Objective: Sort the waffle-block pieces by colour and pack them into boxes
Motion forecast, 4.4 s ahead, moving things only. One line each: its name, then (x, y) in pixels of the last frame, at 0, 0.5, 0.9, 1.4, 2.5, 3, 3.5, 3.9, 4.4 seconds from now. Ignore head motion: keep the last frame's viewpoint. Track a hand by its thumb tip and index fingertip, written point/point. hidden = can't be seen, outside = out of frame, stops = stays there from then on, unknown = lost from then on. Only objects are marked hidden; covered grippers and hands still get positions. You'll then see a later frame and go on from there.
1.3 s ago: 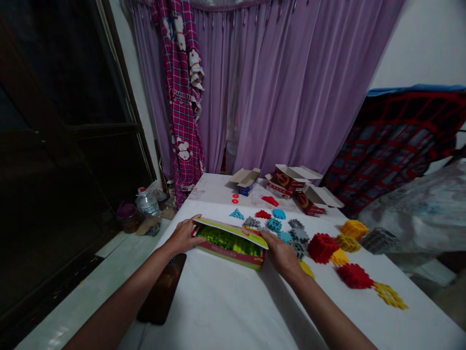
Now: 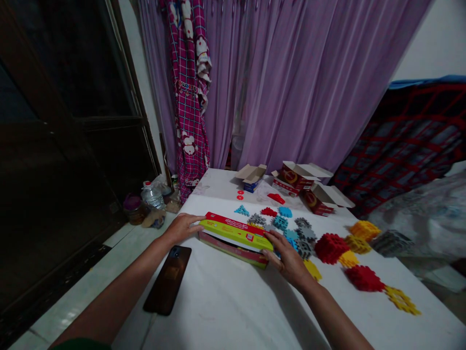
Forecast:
red and lime-green carton: (235, 238) (235, 238) (237, 236) (243, 240) (202, 205) stops
blue carton with brown interior: (250, 177) (250, 177) (250, 177) (250, 177) (250, 177) (252, 176) (252, 175) (228, 210) (234, 223)
left hand: (203, 228)/(206, 219) (203, 226)/(206, 221) (221, 245)/(227, 235) (224, 249)/(235, 218) (227, 198)/(221, 184) (250, 183)/(251, 184) (256, 195)/(258, 197) (234, 239)/(247, 237) (241, 253)/(252, 250)
right hand: (264, 249)/(262, 234) (264, 251)/(259, 236) (262, 257)/(257, 242) (272, 261)/(270, 242) (334, 260)/(334, 247) unknown

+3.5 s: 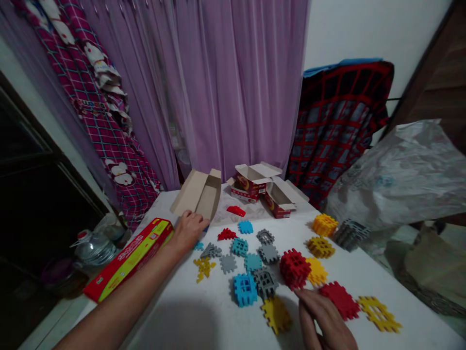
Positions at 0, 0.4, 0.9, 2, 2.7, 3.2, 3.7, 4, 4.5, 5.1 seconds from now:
blue carton with brown interior: (200, 197) (161, 270) (172, 287) (171, 282) stops
left hand: (202, 227)/(207, 227) (159, 330)/(181, 314) (173, 349)/(193, 333) (170, 349)/(184, 332) (180, 334)/(189, 316) (181, 328)/(179, 298) (183, 329)/(185, 307) (184, 333)/(188, 310) (183, 331)/(185, 304) (179, 332)/(185, 308)
right hand: (302, 313)/(295, 296) (325, 319)/(314, 304) (324, 332)/(313, 319) (302, 329)/(295, 321) (304, 329)/(295, 321) (307, 335)/(295, 327) outside (308, 349)/(296, 344) (379, 252)/(380, 238) (349, 233)/(351, 222)

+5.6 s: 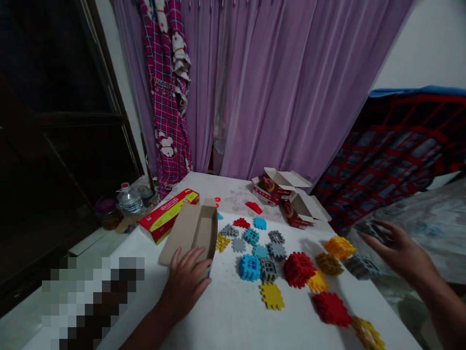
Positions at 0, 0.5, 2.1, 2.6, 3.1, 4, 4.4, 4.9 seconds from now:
stack of grey waffle pieces: (374, 231) (219, 218) (210, 227) stops
stack of grey waffle pieces: (362, 265) (362, 265) (360, 261) (363, 262) (272, 239) (220, 249) (209, 233) (227, 259)
left hand: (203, 276)/(209, 263) (202, 284)/(204, 282) unknown
right hand: (347, 229)/(355, 219) (214, 219)/(213, 209) (354, 263)/(365, 253) (357, 260)/(371, 256) (270, 244)/(272, 226) (220, 262)/(219, 230) (234, 270)/(239, 243) (224, 270)/(235, 242)

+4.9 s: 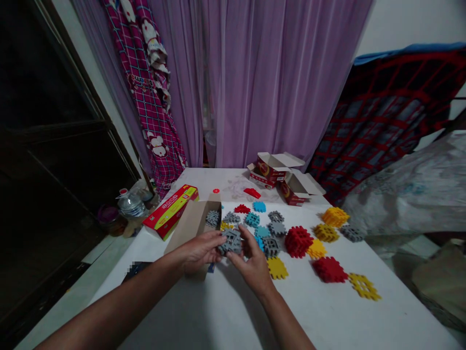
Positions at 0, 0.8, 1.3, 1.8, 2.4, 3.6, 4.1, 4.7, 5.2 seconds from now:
stack of grey waffle pieces: (230, 242) (234, 250) (233, 251) (230, 249) (212, 244) (208, 234) (209, 232) (210, 229) (211, 227)
left hand: (229, 239)/(232, 239) (237, 265)/(239, 236) (235, 267)/(234, 245) (228, 269)/(235, 244) (213, 261)/(216, 242) (203, 238)/(210, 230) (207, 231)/(206, 232) (207, 218)/(210, 218) (231, 231)/(235, 230)
right hand: (229, 253)/(236, 227) (233, 259)/(237, 238) (234, 260)/(238, 240) (231, 260)/(235, 239) (213, 252)/(217, 233) (260, 268)/(255, 263) (272, 275)/(268, 272) (274, 274)/(270, 272) (353, 287)/(348, 280)

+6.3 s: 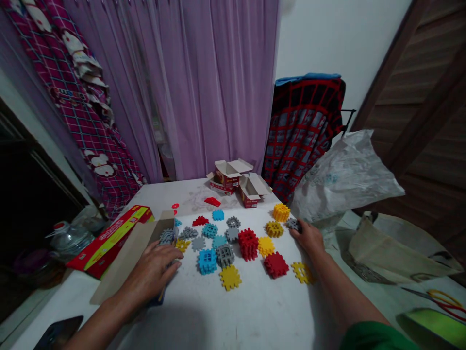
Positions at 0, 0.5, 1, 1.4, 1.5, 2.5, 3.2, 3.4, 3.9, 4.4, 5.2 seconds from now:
thin stack of grey waffle pieces: (293, 226) (250, 283) (195, 309) (198, 308) (200, 307) (158, 267) (154, 271) (155, 269) (156, 271) (156, 275) (153, 279)
left hand: (179, 262)/(183, 260) (181, 279)/(186, 275) (185, 327)/(196, 292) (195, 327)/(208, 290) (196, 328)/(209, 289) (154, 282)/(159, 261) (150, 283)/(156, 262) (151, 280)/(157, 264) (148, 284)/(155, 269) (151, 288)/(157, 271) (214, 274)/(214, 255)
right hand: (292, 229)/(296, 221) (251, 292)/(248, 267) (209, 328)/(206, 294) (229, 321)/(226, 308) (229, 321)/(226, 309) (230, 321)/(227, 312) (229, 321)/(226, 313) (230, 321)/(226, 313) (230, 321)/(226, 313) (230, 321)/(226, 313) (242, 311)/(238, 309)

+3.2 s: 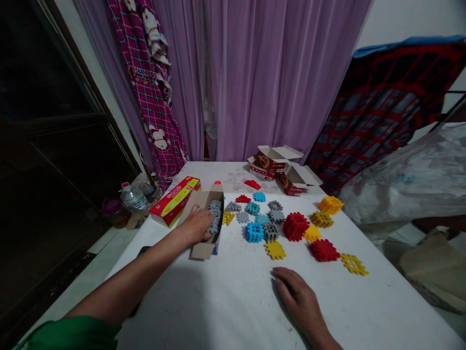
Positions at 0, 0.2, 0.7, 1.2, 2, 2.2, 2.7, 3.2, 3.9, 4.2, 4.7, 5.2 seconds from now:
small stack of grey waffle pieces: (270, 231) (270, 231) (270, 231) (270, 231) (270, 231) (270, 231) (276, 227) (210, 219) (210, 226) (213, 229) stops
left hand: (209, 235)/(212, 222) (209, 234)/(212, 223) (207, 236)/(210, 226) (209, 239)/(213, 229) (268, 240)/(266, 226) (275, 241)/(272, 222) (276, 237)/(272, 223) (210, 228)/(213, 212) (206, 233)/(212, 218) (207, 240)/(214, 220) (205, 232)/(211, 225) (209, 243)/(213, 229)
right hand: (278, 280)/(272, 274) (278, 280)/(272, 274) (278, 279)/(272, 274) (278, 279)/(272, 274) (290, 276)/(284, 273) (293, 276)/(285, 274) (292, 277)/(285, 275) (290, 278)/(284, 275) (290, 279)/(284, 275) stops

